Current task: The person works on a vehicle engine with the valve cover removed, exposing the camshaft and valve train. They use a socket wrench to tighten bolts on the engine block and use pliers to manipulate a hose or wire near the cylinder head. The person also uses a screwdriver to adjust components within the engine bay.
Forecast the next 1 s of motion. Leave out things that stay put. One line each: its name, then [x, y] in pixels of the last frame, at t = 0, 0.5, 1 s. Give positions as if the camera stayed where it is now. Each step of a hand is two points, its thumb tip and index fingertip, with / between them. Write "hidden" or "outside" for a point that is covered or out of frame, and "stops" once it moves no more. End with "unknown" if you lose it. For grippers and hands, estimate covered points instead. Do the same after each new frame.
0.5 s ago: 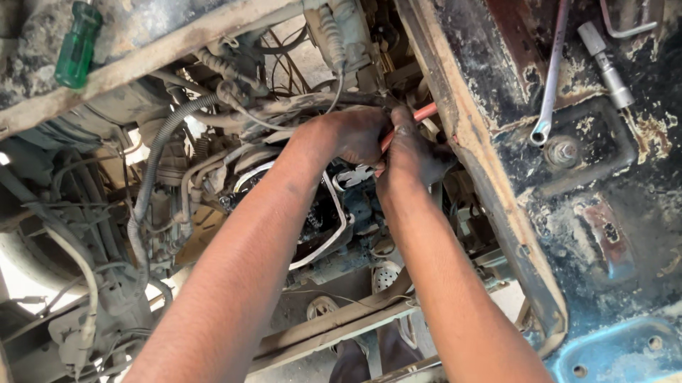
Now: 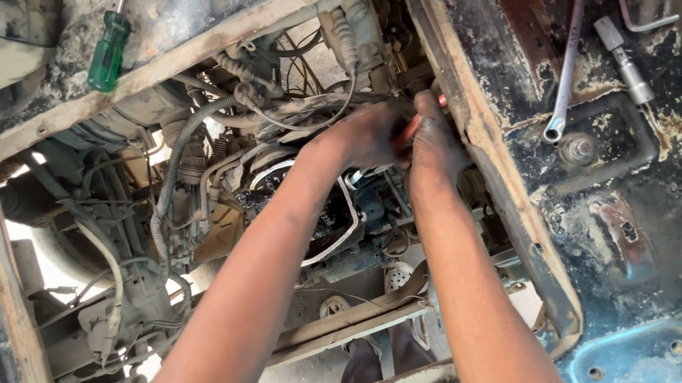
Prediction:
left hand: [402, 163]/[398, 133] [347, 169]/[367, 154] [357, 167]/[374, 148]
right hand: [424, 95]/[425, 102] [427, 96]/[437, 93] [437, 99]/[430, 98]

